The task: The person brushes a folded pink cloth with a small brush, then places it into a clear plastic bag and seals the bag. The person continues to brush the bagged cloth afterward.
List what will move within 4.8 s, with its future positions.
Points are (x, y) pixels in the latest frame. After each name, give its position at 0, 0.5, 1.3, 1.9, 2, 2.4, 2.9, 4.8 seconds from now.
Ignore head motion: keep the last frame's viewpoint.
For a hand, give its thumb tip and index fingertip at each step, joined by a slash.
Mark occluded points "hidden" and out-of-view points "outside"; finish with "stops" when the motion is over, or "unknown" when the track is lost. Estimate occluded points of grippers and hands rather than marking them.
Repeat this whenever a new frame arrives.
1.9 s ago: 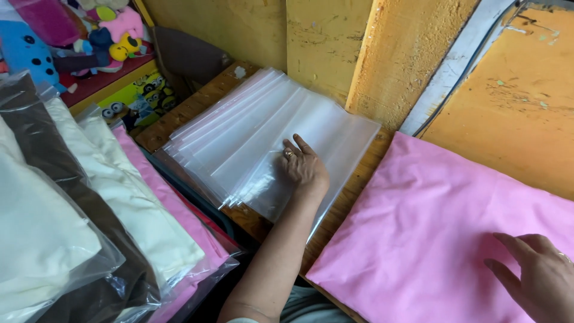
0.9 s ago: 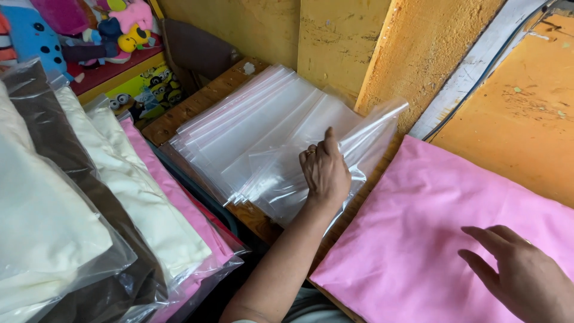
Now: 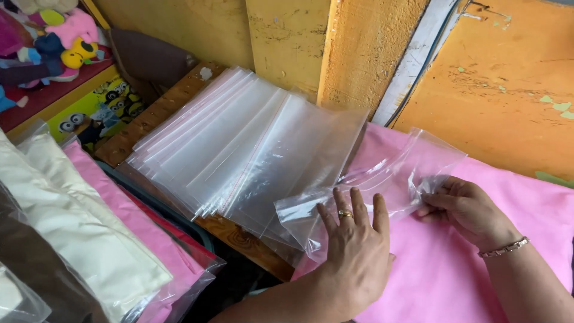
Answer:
folded pink cloth: (439, 238) (439, 238) (439, 238) (439, 238) (439, 238) (439, 238) (458, 242) hidden
clear plastic zip bag: (377, 190) (401, 204) (427, 215) (435, 227) (434, 224) (425, 214) (411, 200) (409, 240)
left hand: (389, 251)/(376, 196) (424, 276)/(426, 237) (418, 197)/(393, 197) (427, 225)/(441, 215) (426, 222)/(435, 213) (430, 247)/(420, 185) (382, 223)/(402, 170) (445, 282)/(453, 260)
right hand: (427, 195)/(419, 192) (430, 199)/(436, 174) (452, 211)/(443, 182) (431, 216)/(466, 189) (437, 217)/(446, 201) (455, 240)/(435, 225) (463, 209)/(487, 161) unknown

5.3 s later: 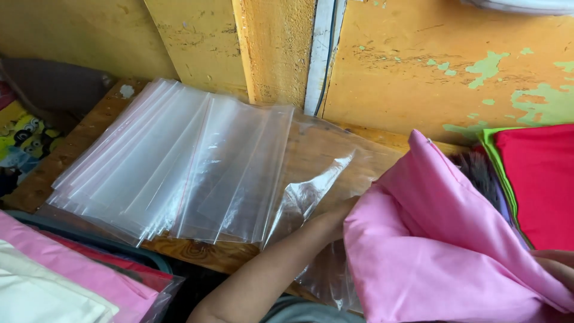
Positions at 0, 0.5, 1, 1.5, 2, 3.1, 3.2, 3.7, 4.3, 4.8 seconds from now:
folded pink cloth: hidden hidden (419, 269) (442, 221) (418, 227) (429, 216) (414, 224) (399, 222) (396, 208) (391, 203)
clear plastic zip bag: (323, 206) (339, 191) (344, 174) (352, 158) (331, 170) (388, 173) (372, 162) (375, 166) (386, 140) (394, 144)
left hand: (371, 214)/(372, 215) (385, 189)/(391, 173) (409, 194)/(421, 164) (369, 206)/(383, 180) (415, 245)/(420, 253) (372, 241)/(370, 228) (360, 223)/(353, 210) (355, 232)/(336, 184) (326, 204)/(305, 165) (322, 198)/(324, 165)

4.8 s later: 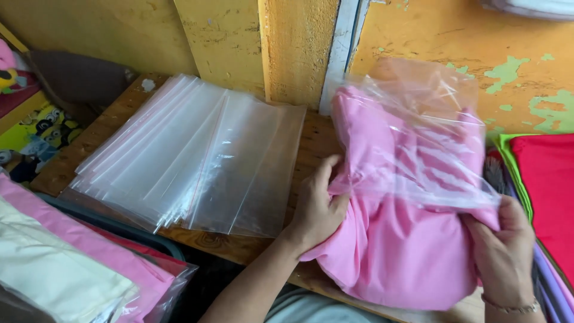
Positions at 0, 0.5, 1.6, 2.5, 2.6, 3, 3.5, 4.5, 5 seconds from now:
folded pink cloth: (408, 197) (399, 211) (389, 218) (388, 206) (390, 205) (400, 189) (397, 185) (414, 187) (406, 187)
clear plastic zip bag: (413, 139) (395, 152) (392, 179) (391, 174) (392, 173) (403, 171) (398, 170) (415, 178) (406, 180)
left hand: (339, 190)/(342, 158) (347, 213)/(319, 166) (333, 266)/(320, 171) (341, 276)/(321, 171) (330, 294)/(334, 180) (322, 214)/(348, 187) (334, 210)/(335, 190) (381, 244)/(369, 248) (346, 232)/(339, 218)
right hand: (464, 209)/(475, 201) (469, 233)/(482, 196) (456, 294)/(472, 240) (468, 301)/(479, 236) (460, 292)/(474, 239) (460, 249)/(477, 243) (457, 277)/(480, 239) (401, 221)/(401, 201) (434, 282)/(458, 216)

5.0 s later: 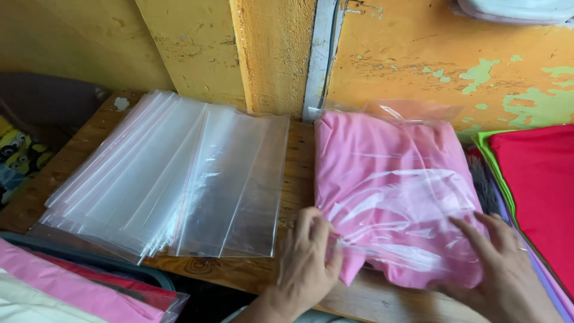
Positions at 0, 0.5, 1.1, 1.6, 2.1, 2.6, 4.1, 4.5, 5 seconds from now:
folded pink cloth: (395, 196) (390, 194) (412, 201) (391, 199) (377, 209) (366, 213) (358, 208) stops
clear plastic zip bag: (395, 188) (386, 193) (407, 200) (388, 207) (382, 209) (375, 213) (367, 213) stops
left hand: (340, 248)/(332, 234) (361, 271)/(367, 255) outside/(493, 290) (440, 238)/(436, 184) (445, 254)/(418, 207) (439, 199)/(420, 159) (387, 170)/(363, 137) (403, 173)/(385, 151) (405, 188)/(394, 155)
right hand: (431, 288)/(448, 219) (457, 233)/(484, 197) (477, 304)/(492, 255) (434, 262)/(444, 210) (442, 228)/(432, 226) (402, 244)/(414, 223) (416, 216)/(411, 187) (428, 211)/(424, 181) (435, 204)/(432, 181)

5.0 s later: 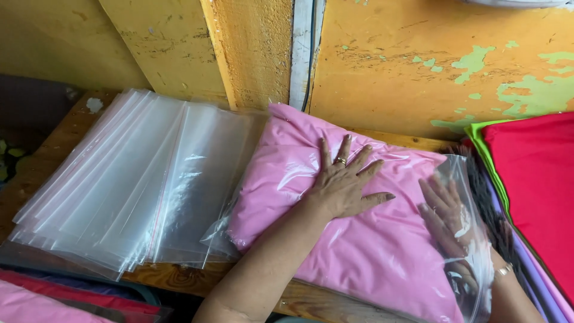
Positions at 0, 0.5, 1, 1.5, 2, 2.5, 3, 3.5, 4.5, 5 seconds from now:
folded pink cloth: (343, 211) (338, 213) (338, 213) (338, 213) (338, 213) (338, 213) (338, 213) (338, 213) (341, 215) (362, 213)
clear plastic zip bag: (352, 214) (349, 213) (344, 212) (348, 215) (344, 216) (344, 216) (344, 216) (344, 216) (345, 214) (368, 212)
dark feather brush: (495, 229) (495, 229) (495, 229) (495, 229) (501, 247) (561, 250) (382, 177) (360, 193) (444, 236) (491, 199)
left hand: (392, 196)/(382, 158) (394, 204)/(380, 161) (394, 202)/(380, 158) (394, 188)/(376, 146) (398, 204)/(378, 156) (375, 186)/(357, 150) (347, 181)/(327, 147) (333, 185)/(305, 128) (353, 184)/(335, 151) (362, 222)/(340, 199)
right hand: (425, 206)/(421, 182) (471, 309)/(456, 297) (430, 321)/(421, 306) (446, 322)/(448, 313) (485, 291)/(513, 274) outside/(552, 303) (435, 234)/(422, 202) (399, 233)/(391, 202) (469, 293)/(467, 284) (496, 262)/(522, 256)

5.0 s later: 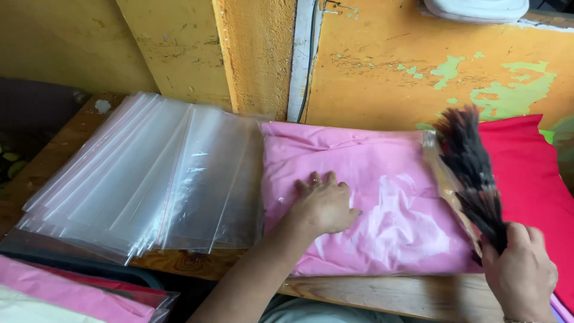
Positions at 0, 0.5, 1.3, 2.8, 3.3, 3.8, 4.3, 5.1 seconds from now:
dark feather brush: (473, 179) (340, 207) (398, 176) (435, 186) (451, 192) (434, 182) (427, 182) (368, 208)
left hand: (362, 201)/(341, 184) (336, 155)/(331, 130) (319, 131)/(315, 116) (370, 170)/(356, 143) (365, 178)/(353, 147) (365, 179)/(352, 147) (368, 176)/(354, 142) (373, 171)/(353, 127)
right hand: (482, 241)/(504, 235) (402, 274)/(378, 229) (435, 238)/(426, 203) (451, 242)/(451, 211) (471, 242)/(472, 226) (451, 233)/(447, 218) (436, 234)/(438, 224) (386, 259)/(387, 226)

